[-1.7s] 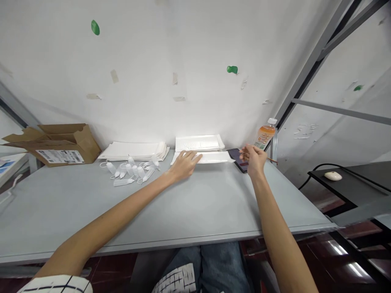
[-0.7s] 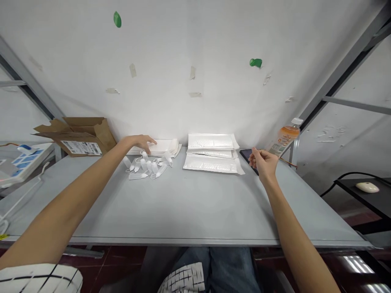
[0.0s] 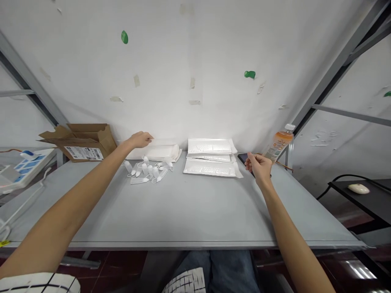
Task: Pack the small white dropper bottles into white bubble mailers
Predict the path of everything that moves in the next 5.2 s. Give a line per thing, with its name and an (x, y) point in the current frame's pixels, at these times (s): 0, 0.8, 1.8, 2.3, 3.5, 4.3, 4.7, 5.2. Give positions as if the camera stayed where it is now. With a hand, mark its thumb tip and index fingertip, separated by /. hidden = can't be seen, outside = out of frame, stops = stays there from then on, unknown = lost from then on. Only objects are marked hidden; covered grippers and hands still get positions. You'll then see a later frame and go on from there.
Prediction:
white bubble mailer: (153, 148) (200, 192) (182, 197) (181, 195) (181, 187) stops
small white dropper bottles: hidden (167, 165) (166, 166) (207, 158) (211, 174) (216, 172) (214, 176) hidden
left hand: (151, 142)/(154, 141) (208, 204)/(202, 197) (202, 210)/(187, 199) (202, 203)/(201, 197) (196, 180)/(197, 184) stops
right hand: (247, 152)/(247, 162) (248, 153)/(248, 162) (170, 169)/(175, 170) (209, 161)/(211, 166) (211, 179)/(214, 182) (215, 175)/(225, 180) (215, 178)/(219, 183) (207, 181)/(207, 182)

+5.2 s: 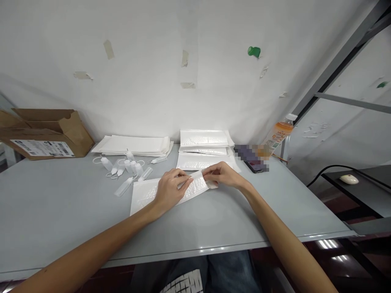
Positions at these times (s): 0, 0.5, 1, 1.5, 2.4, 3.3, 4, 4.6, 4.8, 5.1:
white bubble mailer: (173, 191) (172, 191) (183, 181) (204, 161) (207, 156) (204, 157) stops
white bubble mailer: (133, 144) (133, 144) (133, 144) (133, 144) (133, 144) (130, 143) (152, 105) (199, 192) stops
small white dropper bottle: hidden hidden hidden hidden hidden hidden hidden hidden (134, 157) (202, 158)
left hand: (191, 178)/(192, 181) (191, 178)/(192, 179) (196, 171)/(200, 170) (200, 173)/(209, 152) (182, 148)/(182, 143) (91, 143)/(95, 147) (99, 146)/(103, 151) (139, 161)/(139, 164) (149, 153)/(150, 156) (208, 148)/(206, 154)
right hand: (204, 178)/(203, 179) (205, 177)/(204, 176) (216, 165)/(215, 161) (237, 148)/(233, 149) (237, 150)/(237, 154) (150, 150)/(150, 152) (183, 120)/(180, 121) (222, 203)/(218, 194) (213, 189)/(210, 180) (196, 164)/(201, 163)

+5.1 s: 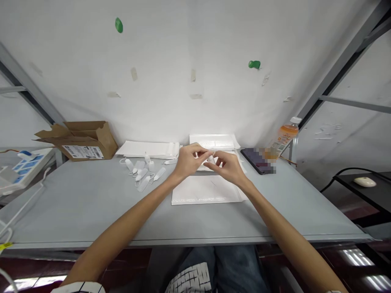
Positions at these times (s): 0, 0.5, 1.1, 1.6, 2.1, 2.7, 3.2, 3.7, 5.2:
white bubble mailer: (208, 190) (206, 188) (195, 187) (194, 187) (196, 186) (194, 183) (174, 188) (174, 188) (179, 188)
small white dropper bottle: (209, 159) (238, 169) (225, 176) (225, 179) hidden hidden hidden hidden hidden
small white dropper bottle: (170, 162) (170, 162) (170, 162) (170, 162) (170, 162) (170, 162) (170, 162) (178, 139) hidden
left hand: (214, 150)/(212, 155) (226, 204)/(225, 186) (215, 191)/(216, 177) (215, 194)/(213, 178) (216, 190)/(216, 177) (213, 185)/(213, 173) (192, 190)/(195, 179) (192, 193)/(194, 181) (198, 192)/(202, 179)
right hand: (204, 164)/(208, 163) (239, 158)/(237, 166) (225, 179)/(228, 179) (224, 182)/(225, 180) (227, 180)/(225, 180) (234, 169)/(229, 171) (180, 157)/(178, 157) (177, 145)/(173, 139) (207, 191)/(200, 192)

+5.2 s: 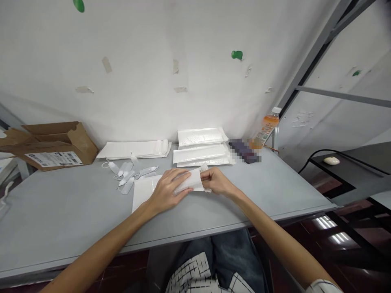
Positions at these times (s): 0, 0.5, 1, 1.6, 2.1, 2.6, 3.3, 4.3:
white bubble mailer: (171, 187) (187, 147) (198, 151) (201, 149) stops
white bubble mailer: (134, 149) (134, 149) (134, 149) (134, 149) (136, 148) (146, 121) (189, 192) (189, 192)
small white dropper bottles: hidden hidden hidden hidden hidden (145, 174) (145, 174) (178, 156)
left hand: (191, 188)/(194, 175) (208, 144)/(208, 134) (216, 148)/(217, 143) (111, 145)/(115, 142) (93, 145)/(101, 146) (94, 144)/(100, 144) (103, 145)/(109, 148) (157, 162)/(160, 165)
right hand: (200, 186)/(193, 188) (253, 137)/(247, 139) (275, 155)/(271, 157) (171, 152)/(168, 150) (151, 151)/(151, 152) (181, 129)/(175, 127) (164, 179)/(161, 168) (182, 160)/(181, 150)

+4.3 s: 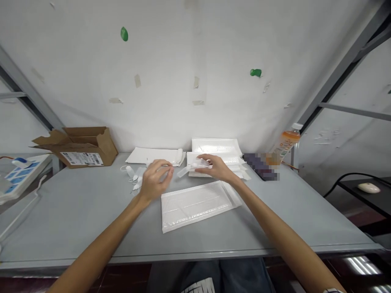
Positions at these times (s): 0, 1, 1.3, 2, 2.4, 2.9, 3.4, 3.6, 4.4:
white bubble mailer: (200, 204) (200, 204) (200, 204) (197, 200) (198, 202) (197, 199) (196, 196) (195, 195) (193, 198)
small white dropper bottles: (192, 166) (239, 168) (239, 177) (240, 179) (232, 183) (234, 181) (230, 180) (228, 178) (229, 184)
left hand: (172, 170)/(175, 173) (184, 168)/(183, 167) (178, 168)/(176, 162) (216, 198)/(214, 200) (213, 193)/(214, 200) (211, 189)/(214, 193) (210, 188)/(213, 190) stops
right hand: (196, 170)/(195, 160) (234, 173)/(228, 165) (237, 183)/(232, 175) (239, 186)/(233, 175) (234, 189)/(229, 183) (234, 189)/(227, 182) (228, 181)/(225, 180) (229, 178)/(225, 176) (225, 190)/(224, 188)

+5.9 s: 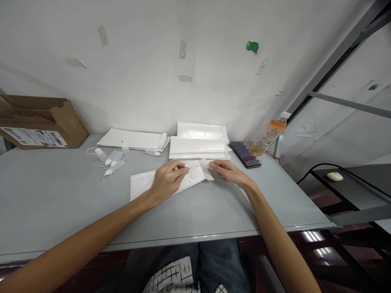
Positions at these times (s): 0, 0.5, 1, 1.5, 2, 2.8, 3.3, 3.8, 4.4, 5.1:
white bubble mailer: (171, 179) (172, 180) (172, 182) (175, 178) (207, 157) (202, 135) stops
white bubble mailer: (133, 139) (133, 139) (133, 139) (133, 139) (133, 139) (133, 139) (132, 138) (133, 136) (161, 131) (143, 175)
left hand: (187, 170)/(190, 172) (188, 172)/(193, 174) (189, 174)/(193, 176) (190, 172)/(194, 173) (194, 175)/(203, 150) (194, 143)/(195, 136) (141, 146)/(154, 139) (147, 142)/(154, 138) (172, 137)/(182, 134) (176, 192)/(166, 184)
right hand: (209, 164)/(214, 174) (206, 173)/(204, 169) (203, 175)/(198, 175) (213, 160)/(213, 163) (235, 146)/(239, 153) (241, 137)/(237, 149) (237, 138)/(233, 149) (238, 138)/(234, 150) (236, 140)/(234, 151) (159, 145)/(163, 146)

